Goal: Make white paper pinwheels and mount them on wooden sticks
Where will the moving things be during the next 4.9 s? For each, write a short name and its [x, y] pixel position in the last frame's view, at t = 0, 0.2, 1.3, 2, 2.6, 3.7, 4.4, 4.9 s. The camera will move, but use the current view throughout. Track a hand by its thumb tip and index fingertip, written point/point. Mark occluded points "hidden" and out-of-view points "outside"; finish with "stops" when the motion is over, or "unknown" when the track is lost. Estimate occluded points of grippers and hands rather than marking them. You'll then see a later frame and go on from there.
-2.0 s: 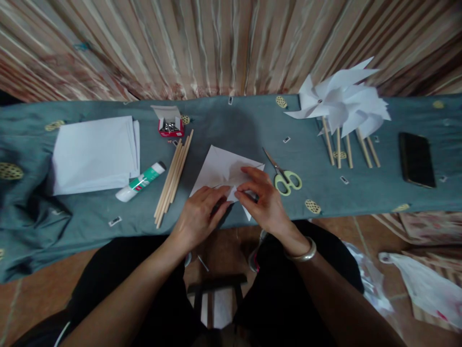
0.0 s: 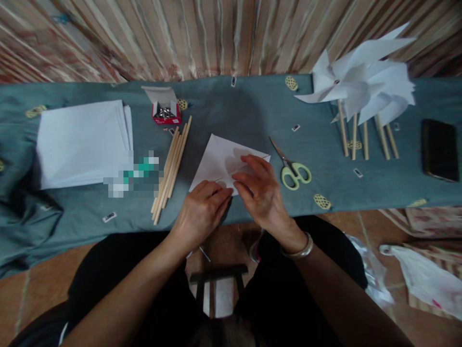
left hand: [229, 198]/[233, 192] [229, 198]/[233, 192] [221, 196]/[228, 190] [217, 196]/[223, 182] [218, 196]/[227, 189] [215, 197]/[224, 185] [223, 189]/[226, 173] [222, 187]/[223, 178]
right hand: [238, 182]/[229, 181] [238, 185]/[226, 183] [261, 162]/[254, 152] [249, 186]/[242, 177] [249, 192]/[228, 181] [263, 179]/[247, 168] [248, 190]/[236, 177] [248, 188]/[237, 177]

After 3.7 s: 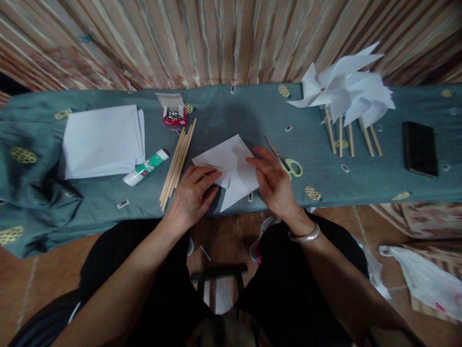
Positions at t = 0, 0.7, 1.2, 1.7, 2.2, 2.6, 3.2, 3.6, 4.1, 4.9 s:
left hand: [216, 187]/[224, 176] [223, 180]/[226, 167] [223, 179]/[223, 171] [222, 179]/[224, 173] [223, 179]/[225, 175] [222, 180]/[227, 178] [223, 182]/[227, 179] [225, 184]/[226, 177] [235, 211]/[235, 192] [213, 195]/[220, 172]
right hand: [259, 171]/[245, 161] [245, 181]/[235, 171] [246, 180]/[236, 170] [243, 181]/[227, 169] [241, 180]/[226, 171] [238, 181]/[226, 171] [236, 178]/[224, 176] [254, 171]/[243, 155] [261, 179]/[254, 162] [252, 181]/[245, 168]

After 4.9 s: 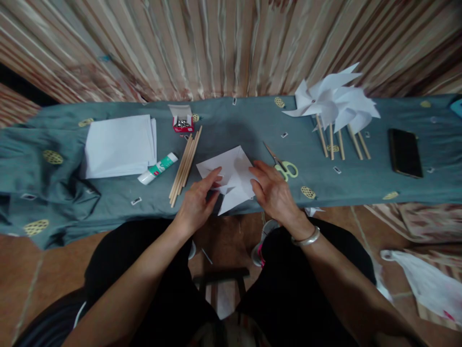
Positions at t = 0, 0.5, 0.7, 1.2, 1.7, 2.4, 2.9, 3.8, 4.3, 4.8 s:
left hand: [218, 192]/[224, 172] [219, 192]/[225, 189] [221, 187]/[227, 183] [222, 184]/[224, 177] [237, 213]/[239, 193] [215, 201]/[219, 198] [223, 204]/[229, 199] stops
right hand: [252, 180]/[247, 169] [250, 176]/[244, 166] [251, 181]/[245, 171] [250, 183]/[245, 173] [253, 188]/[245, 179] [250, 196]/[243, 194] [235, 190]/[234, 194] [233, 190]/[232, 190] [232, 190]/[229, 188] [231, 189]/[223, 188]

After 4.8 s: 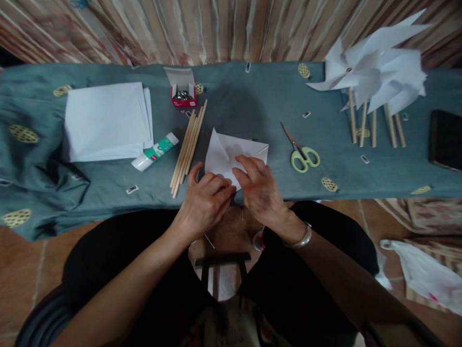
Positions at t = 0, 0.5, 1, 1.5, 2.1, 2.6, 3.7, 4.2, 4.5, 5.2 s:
white paper pinwheel sheet: [235, 164] [236, 163] [238, 163] [248, 167] [248, 167] [246, 167] stops
left hand: [231, 194]/[236, 190] [232, 194]/[237, 190] [226, 190]/[234, 186] [222, 169]/[234, 169] [247, 195]/[250, 192] [244, 194]/[247, 189] stops
right hand: [240, 178]/[231, 176] [254, 170]/[238, 159] [270, 150]/[262, 139] [282, 177]/[276, 169] [284, 177]/[274, 174] [258, 181]/[257, 182] [253, 177]/[251, 176] [251, 176]/[246, 176] [252, 176]/[244, 177] [253, 182]/[242, 172]

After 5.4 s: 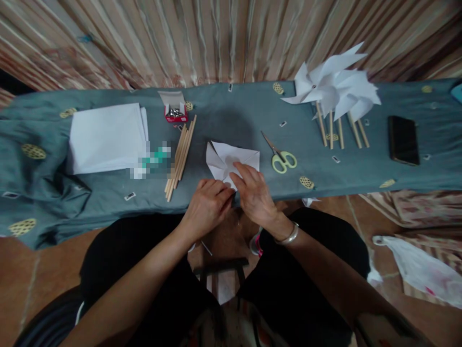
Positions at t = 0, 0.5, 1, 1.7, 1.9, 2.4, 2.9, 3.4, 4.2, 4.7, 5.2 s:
white paper pinwheel sheet: [232, 170] [234, 169] [233, 167] [230, 168] [230, 166] [229, 166] [227, 167] [224, 166] stops
left hand: [230, 198]/[234, 193] [231, 196]/[235, 192] [216, 183]/[222, 180] [231, 198]/[237, 192] [224, 194]/[230, 192] [219, 192]/[223, 191] [224, 196]/[229, 191] [223, 195]/[231, 185] [224, 196]/[230, 189] stops
right hand: [239, 184]/[228, 177] [255, 164]/[240, 150] [259, 165]/[253, 153] [261, 169]/[255, 155] [258, 177]/[252, 167] [257, 189]/[247, 182] [249, 186]/[245, 189] [232, 172]/[229, 175] [228, 170]/[224, 168] [228, 169]/[224, 168] [225, 170]/[222, 174]

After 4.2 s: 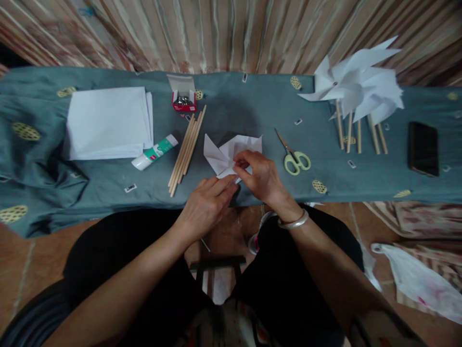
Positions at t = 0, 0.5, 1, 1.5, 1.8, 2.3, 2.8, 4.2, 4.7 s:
left hand: [232, 195]/[238, 187] [232, 196]/[238, 188] [232, 196]/[238, 189] [232, 196]/[237, 188] [232, 196]/[237, 189] [232, 196]/[236, 190] [233, 195]/[237, 190] [215, 175]/[223, 172] [240, 199]/[245, 193]
right hand: [237, 167]/[233, 165] [237, 166]/[233, 165] [233, 167]/[230, 171] [238, 174]/[226, 171] [241, 176]/[229, 166] [237, 176]/[228, 166] [238, 173]/[227, 166] [257, 185]/[258, 169] [260, 196]/[250, 184]

